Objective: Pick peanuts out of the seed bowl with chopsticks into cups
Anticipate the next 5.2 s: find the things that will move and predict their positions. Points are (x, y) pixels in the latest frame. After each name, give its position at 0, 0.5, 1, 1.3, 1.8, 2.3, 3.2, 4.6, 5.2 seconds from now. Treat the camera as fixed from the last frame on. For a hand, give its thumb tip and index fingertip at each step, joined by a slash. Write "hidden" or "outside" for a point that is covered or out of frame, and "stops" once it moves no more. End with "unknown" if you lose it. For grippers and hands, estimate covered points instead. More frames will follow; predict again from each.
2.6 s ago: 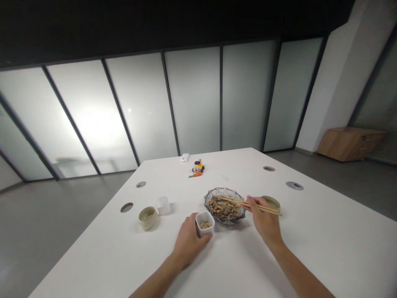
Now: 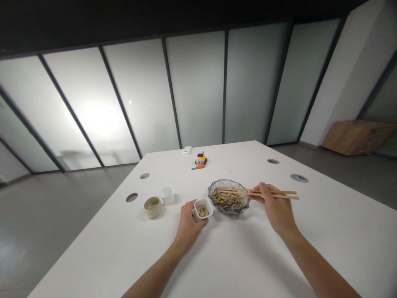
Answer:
wooden chopsticks: (256, 193) (250, 199) (249, 201) (254, 196) (245, 200) (252, 199) (251, 197) (247, 197) (248, 197)
right hand: (259, 182)/(254, 191) (247, 191)/(246, 199) (242, 194)/(240, 201) (254, 185)/(249, 194) (248, 187)/(244, 196) (246, 191)/(244, 198) (248, 190)/(247, 197) (244, 191)/(241, 196) (254, 185)/(252, 192)

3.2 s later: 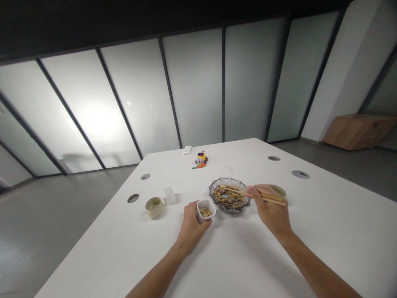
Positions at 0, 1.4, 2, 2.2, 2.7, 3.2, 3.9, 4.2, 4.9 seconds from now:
wooden chopsticks: (253, 195) (249, 195) (250, 195) (248, 195) (256, 191) (243, 199) (246, 199) (246, 200) (248, 196)
right hand: (249, 187)/(248, 195) (245, 189)/(243, 194) (255, 183)/(254, 190) (252, 184)/(252, 190) (260, 180)/(255, 188) (237, 195)/(235, 200) (240, 194)/(238, 199) (239, 195)/(237, 201) (245, 190)/(242, 194)

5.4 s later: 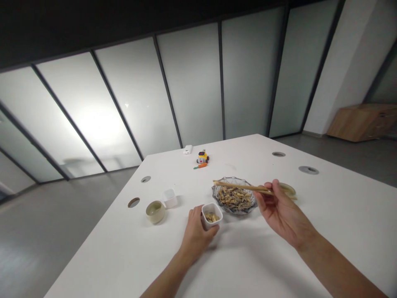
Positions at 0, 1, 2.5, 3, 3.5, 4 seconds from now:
wooden chopsticks: (254, 189) (262, 194) (257, 192) (251, 189) (253, 193) (260, 193)
peanut in shell: hidden hidden (220, 186) (210, 181) (207, 192) hidden
right hand: (273, 180)/(270, 186) (260, 183)/(256, 192) (256, 187)/(253, 191) (265, 183)/(264, 186) (263, 183)/(262, 188) (256, 185)/(252, 191)

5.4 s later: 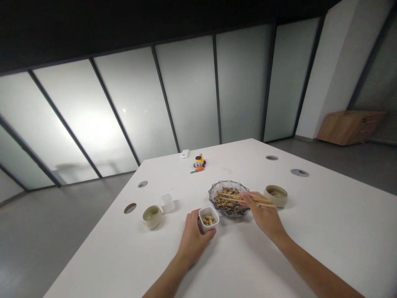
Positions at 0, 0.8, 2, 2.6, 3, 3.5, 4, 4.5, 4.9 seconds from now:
wooden chopsticks: (248, 199) (247, 195) (241, 204) (255, 215) (252, 217) (250, 215) (241, 205) (259, 196) (257, 198)
peanut in shell: hidden hidden (221, 242) (231, 244) (233, 247) (220, 230) (209, 217) hidden hidden
right hand: (243, 194)/(239, 197) (252, 185)/(254, 191) (245, 192)/(246, 196) (252, 190)/(256, 203) (245, 196)/(252, 208) (248, 193)/(252, 206) (248, 189)/(245, 199) (253, 189)/(250, 195) (247, 193)/(246, 196)

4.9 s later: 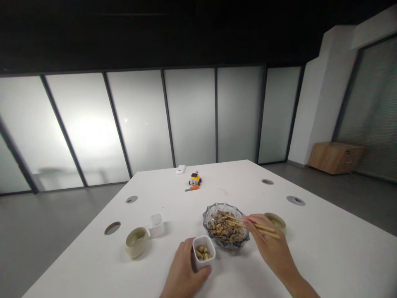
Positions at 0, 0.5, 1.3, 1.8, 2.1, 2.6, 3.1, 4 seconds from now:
wooden chopsticks: (253, 226) (250, 225) (253, 224) (244, 227) (243, 227) (250, 224) (245, 228) (243, 227)
left hand: (203, 270)/(201, 248) (205, 270)/(201, 249) (201, 263)/(197, 242) stops
right hand: (243, 219)/(241, 223) (244, 217)/(243, 225) (251, 212)/(247, 221) (238, 221)/(237, 226) (237, 222)/(235, 226) (245, 216)/(242, 222) (239, 222)/(236, 227) (238, 221)/(236, 227)

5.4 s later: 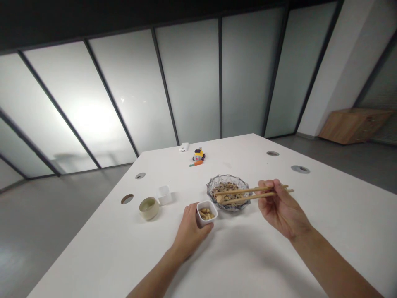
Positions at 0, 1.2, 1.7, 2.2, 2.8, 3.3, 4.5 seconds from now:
wooden chopsticks: (254, 194) (330, 188) (269, 194) (267, 195) (261, 195) (257, 196) (253, 191)
right hand: (273, 180)/(269, 187) (323, 176)/(308, 183) (260, 187)/(256, 194) (261, 187)/(260, 197) (251, 192)/(250, 197) (251, 192)/(248, 197) (262, 180)/(261, 186)

